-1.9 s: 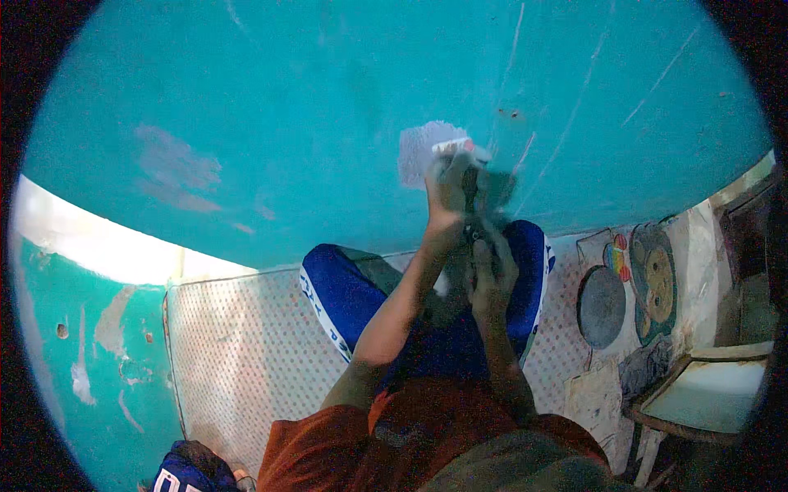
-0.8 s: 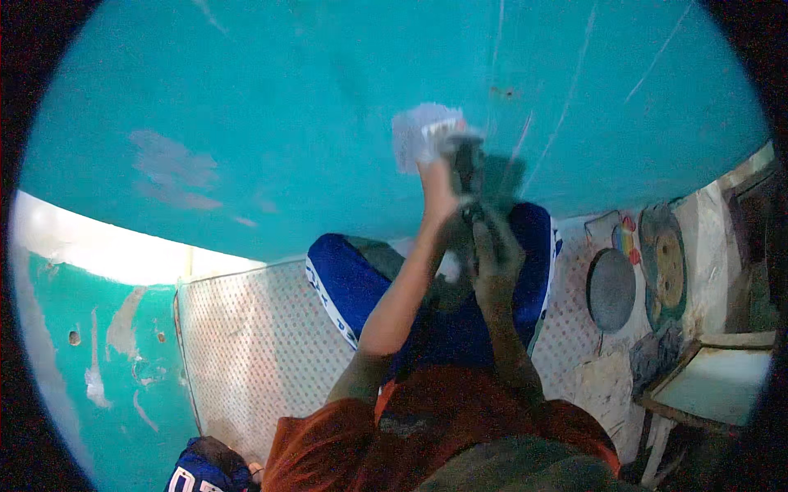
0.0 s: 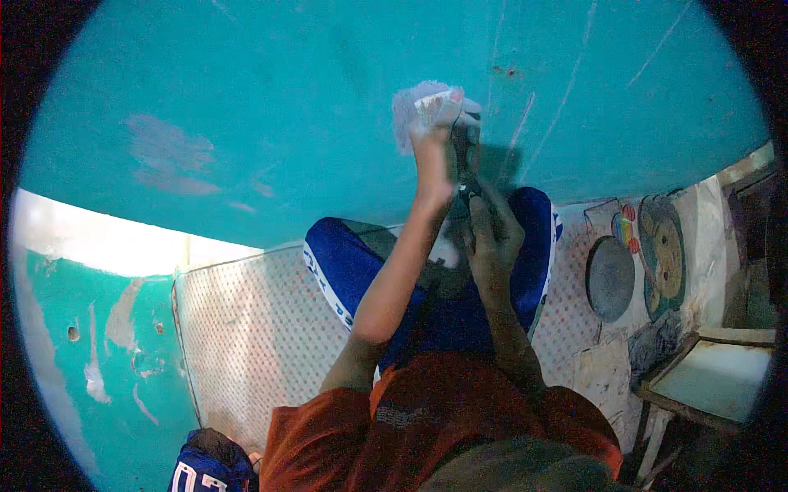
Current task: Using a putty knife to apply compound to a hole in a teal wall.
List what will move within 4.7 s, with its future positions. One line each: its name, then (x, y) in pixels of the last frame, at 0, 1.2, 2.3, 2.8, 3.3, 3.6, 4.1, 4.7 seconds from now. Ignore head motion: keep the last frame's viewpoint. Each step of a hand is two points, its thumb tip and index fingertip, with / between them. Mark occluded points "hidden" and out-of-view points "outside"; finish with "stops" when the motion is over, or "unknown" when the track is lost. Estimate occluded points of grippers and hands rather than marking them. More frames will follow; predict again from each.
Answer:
putty knife with black handle: (459, 157) (466, 192) hidden hidden hidden hidden (317, 181) (477, 162)
left hand: (454, 103)/(462, 115) (459, 151)/(469, 153) unknown
right hand: (474, 203)/(474, 184) (461, 250)/(466, 240) (376, 222)/(358, 218) (425, 109)/(413, 125) (735, 368)/(708, 358) unknown

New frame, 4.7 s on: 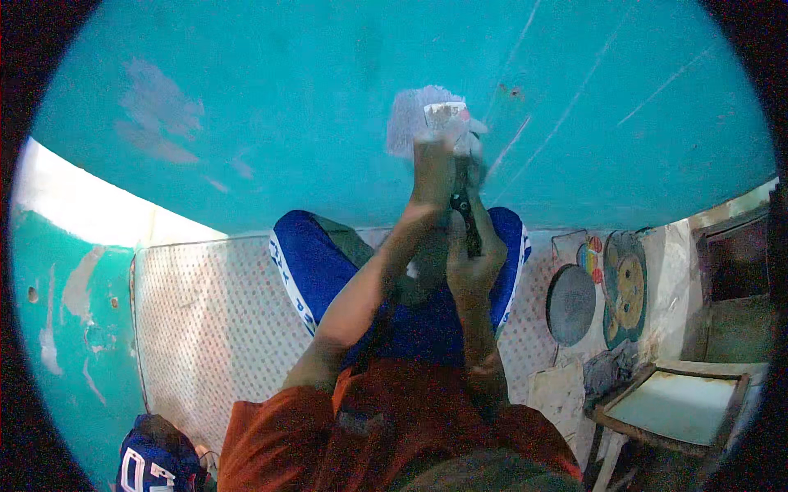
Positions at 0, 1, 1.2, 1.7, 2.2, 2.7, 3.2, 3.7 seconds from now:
left hand: (454, 123)/(473, 132) (446, 138)/(460, 146) (455, 135)/(466, 144) (454, 120)/(463, 120) (448, 114)/(466, 131) (451, 118)/(468, 132) (455, 119)/(460, 130) (452, 110)/(467, 136)
right hand: (453, 219)/(466, 196) (444, 214)/(459, 191) (448, 212)/(464, 188) (444, 202)/(462, 178) (447, 210)/(462, 190) (449, 217)/(466, 195) (449, 212)/(467, 189) (443, 213)/(461, 190)

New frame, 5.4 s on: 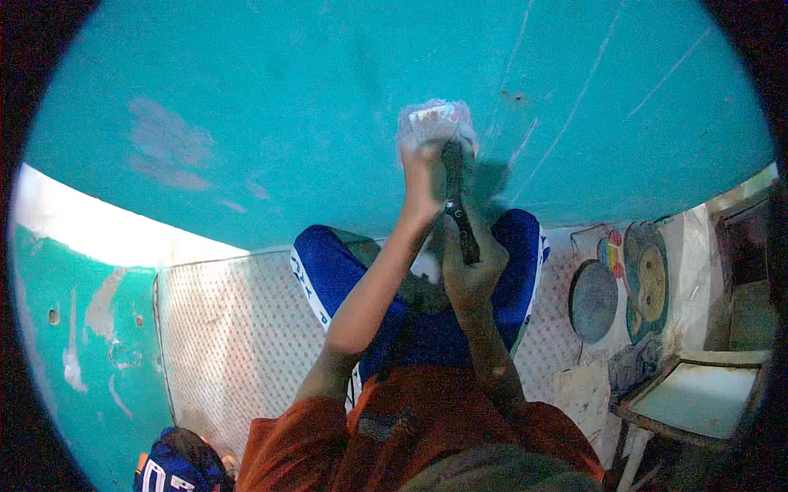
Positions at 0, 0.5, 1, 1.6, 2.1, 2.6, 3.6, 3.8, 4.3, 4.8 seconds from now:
left hand: (450, 132)/(453, 111) (441, 112)/(450, 104) (448, 120)/(455, 109) (452, 133)/(460, 116) (453, 117)/(467, 129) (452, 126)/(466, 129) (445, 127)/(460, 123) (438, 116)/(459, 122) (452, 116)/(467, 127) (460, 117)/(470, 127)

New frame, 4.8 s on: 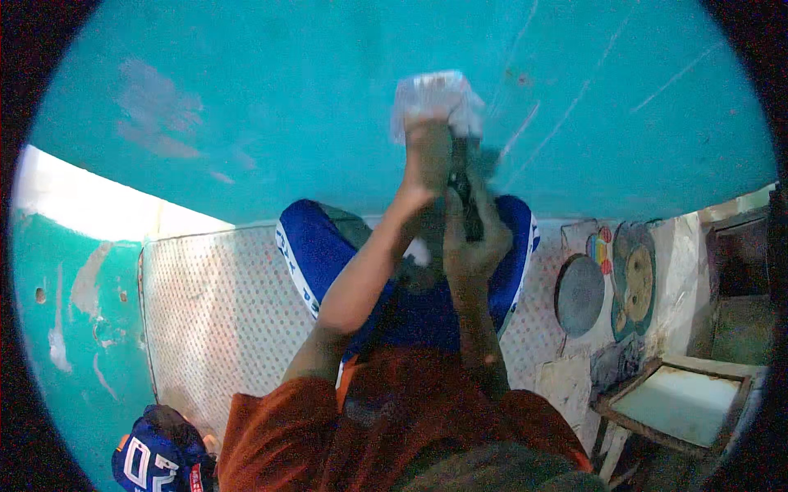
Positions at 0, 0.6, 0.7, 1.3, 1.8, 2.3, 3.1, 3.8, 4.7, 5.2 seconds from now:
left hand: (459, 100)/(468, 111) (451, 96)/(471, 114) (449, 85)/(470, 103) (453, 94)/(470, 109) (453, 96)/(471, 107) (446, 101)/(472, 109) (450, 98)/(467, 113) (464, 122)/(460, 126) (441, 110)/(458, 127) (442, 108)/(461, 122)

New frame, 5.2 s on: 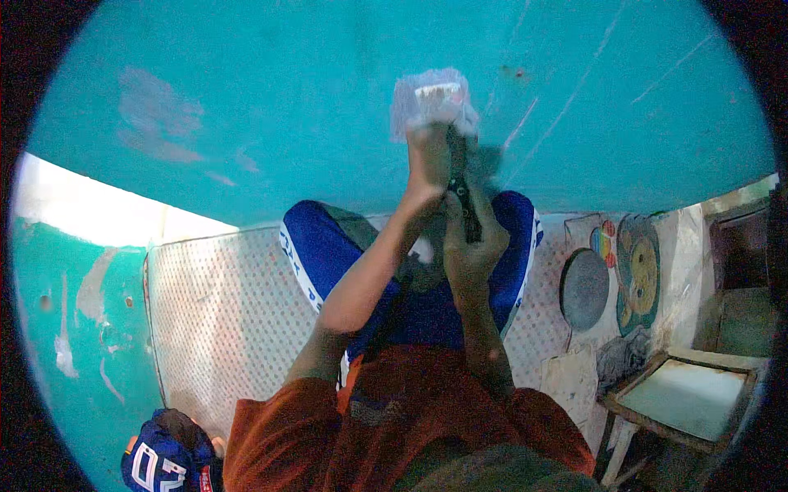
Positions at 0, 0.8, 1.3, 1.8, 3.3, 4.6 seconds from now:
left hand: (438, 104)/(458, 116) (451, 92)/(464, 101) (446, 91)/(464, 106) (455, 97)/(467, 109) (448, 92)/(460, 108) (450, 89)/(466, 108)

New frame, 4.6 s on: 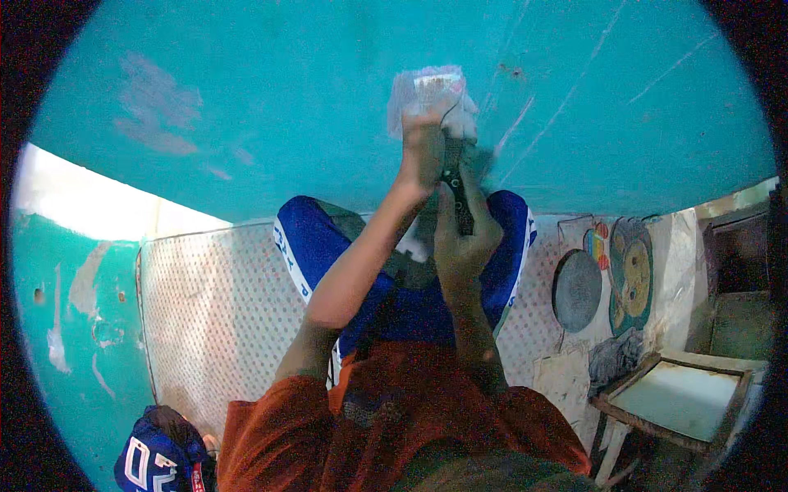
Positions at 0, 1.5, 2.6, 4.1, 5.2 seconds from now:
putty knife with black handle: (451, 153) (451, 145) (466, 136) (404, 237) (397, 231)
left hand: (449, 84)/(464, 103) (455, 77)/(467, 87) (481, 94)/(484, 80) (396, 210)/(408, 214) (393, 204)/(399, 207)
right hand: (445, 184)/(463, 160) (447, 175)/(465, 152) (462, 174)/(481, 149) (398, 256)/(393, 260) (589, 254)/(580, 242)

